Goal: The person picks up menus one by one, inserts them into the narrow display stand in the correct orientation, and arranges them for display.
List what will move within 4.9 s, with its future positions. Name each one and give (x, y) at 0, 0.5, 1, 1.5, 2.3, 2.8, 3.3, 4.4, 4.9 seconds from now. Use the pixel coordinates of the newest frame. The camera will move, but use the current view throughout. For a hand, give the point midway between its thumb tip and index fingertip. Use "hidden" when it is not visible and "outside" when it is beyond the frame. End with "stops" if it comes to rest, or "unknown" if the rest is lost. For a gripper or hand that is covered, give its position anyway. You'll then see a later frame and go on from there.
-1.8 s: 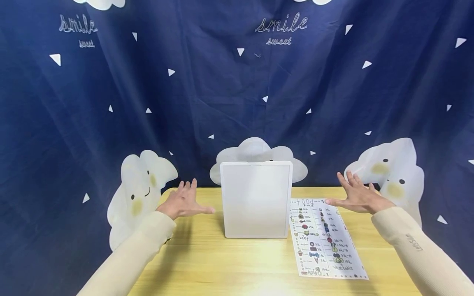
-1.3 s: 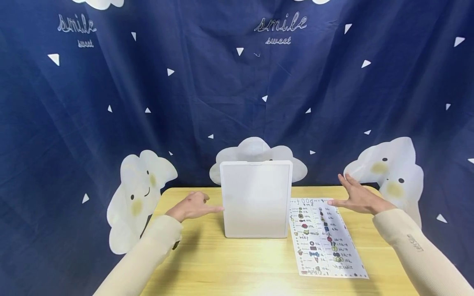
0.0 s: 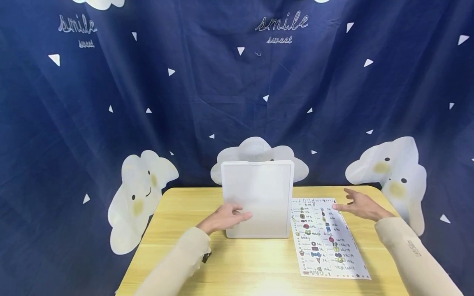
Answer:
hand-drawn paper food menu: (324, 234) (324, 234) (324, 234) (324, 234) (324, 234) (325, 234) (322, 235) (313, 232) (307, 226)
left hand: (246, 213) (256, 216) (266, 220) (272, 224) (283, 234) (289, 242) (295, 245) (296, 246) (298, 242)
right hand: (340, 199) (341, 204) (343, 208) (341, 211) (346, 215) (350, 219) (349, 222) (332, 235) (322, 234)

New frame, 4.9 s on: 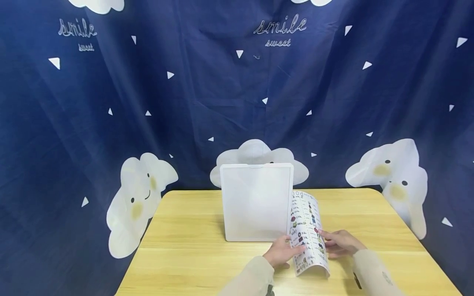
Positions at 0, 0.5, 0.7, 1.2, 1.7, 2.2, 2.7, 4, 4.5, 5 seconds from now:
hand-drawn paper food menu: (307, 229) (304, 227) (305, 225) (306, 216) (311, 208) (313, 206) (315, 207) (319, 200) (308, 195) (302, 196)
left hand: (298, 245) (304, 241) (302, 239) (299, 232) (297, 229) (300, 231) (294, 221) (281, 208) (270, 202) (264, 198)
right hand: (323, 238) (310, 239) (308, 236) (312, 224) (321, 212) (321, 210) (329, 208) unknown

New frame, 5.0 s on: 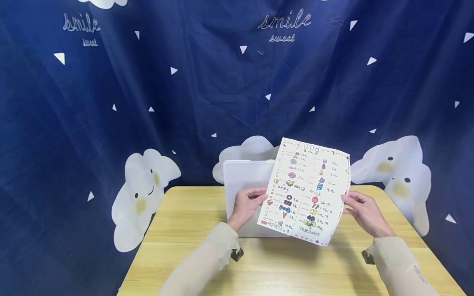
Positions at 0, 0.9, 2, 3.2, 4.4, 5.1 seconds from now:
hand-drawn paper food menu: (305, 192) (297, 187) (289, 179) (278, 168) (271, 156) (265, 151)
left hand: (267, 194) (257, 190) (249, 182) (237, 172) (229, 160) (226, 155)
right hand: (342, 198) (339, 171) (332, 164) (320, 155) (314, 143) (310, 137)

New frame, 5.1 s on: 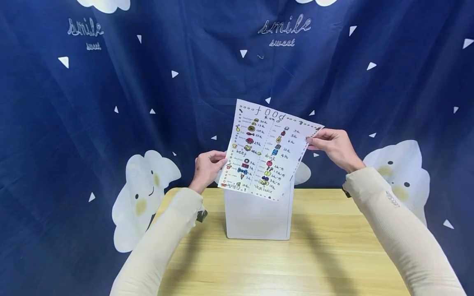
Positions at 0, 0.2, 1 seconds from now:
hand-drawn paper food menu: (264, 154) (264, 148) (263, 138)
left hand: (225, 157) (224, 154) (222, 144)
right hand: (309, 141) (308, 138) (308, 127)

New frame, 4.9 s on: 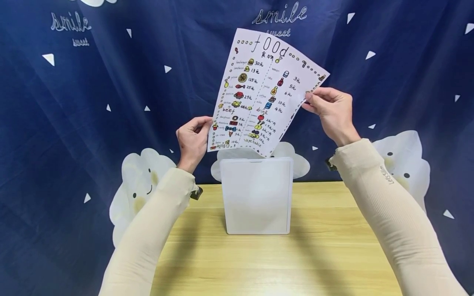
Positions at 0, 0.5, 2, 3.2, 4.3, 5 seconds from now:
hand-drawn paper food menu: (257, 99) (257, 99) (262, 103) (263, 105) (260, 111) (261, 113)
left hand: (211, 118) (211, 119) (214, 121) (214, 121) (214, 128) (218, 134)

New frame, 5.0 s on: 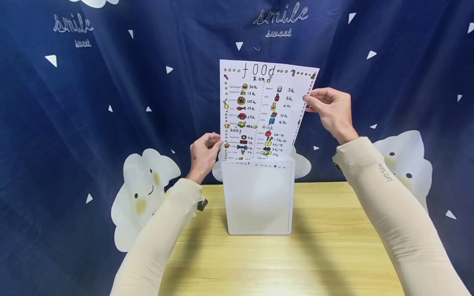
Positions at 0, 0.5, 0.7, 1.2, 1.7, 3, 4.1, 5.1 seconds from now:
hand-drawn paper food menu: (261, 118) (259, 119) (260, 119) (258, 123) (257, 126) (256, 133) (257, 137) (256, 143)
left hand: (220, 138) (220, 140) (221, 140) (220, 142) (220, 145) stops
right hand: (305, 97) (304, 96) (305, 96) (302, 97) (299, 101) (296, 109) (298, 100) (297, 108)

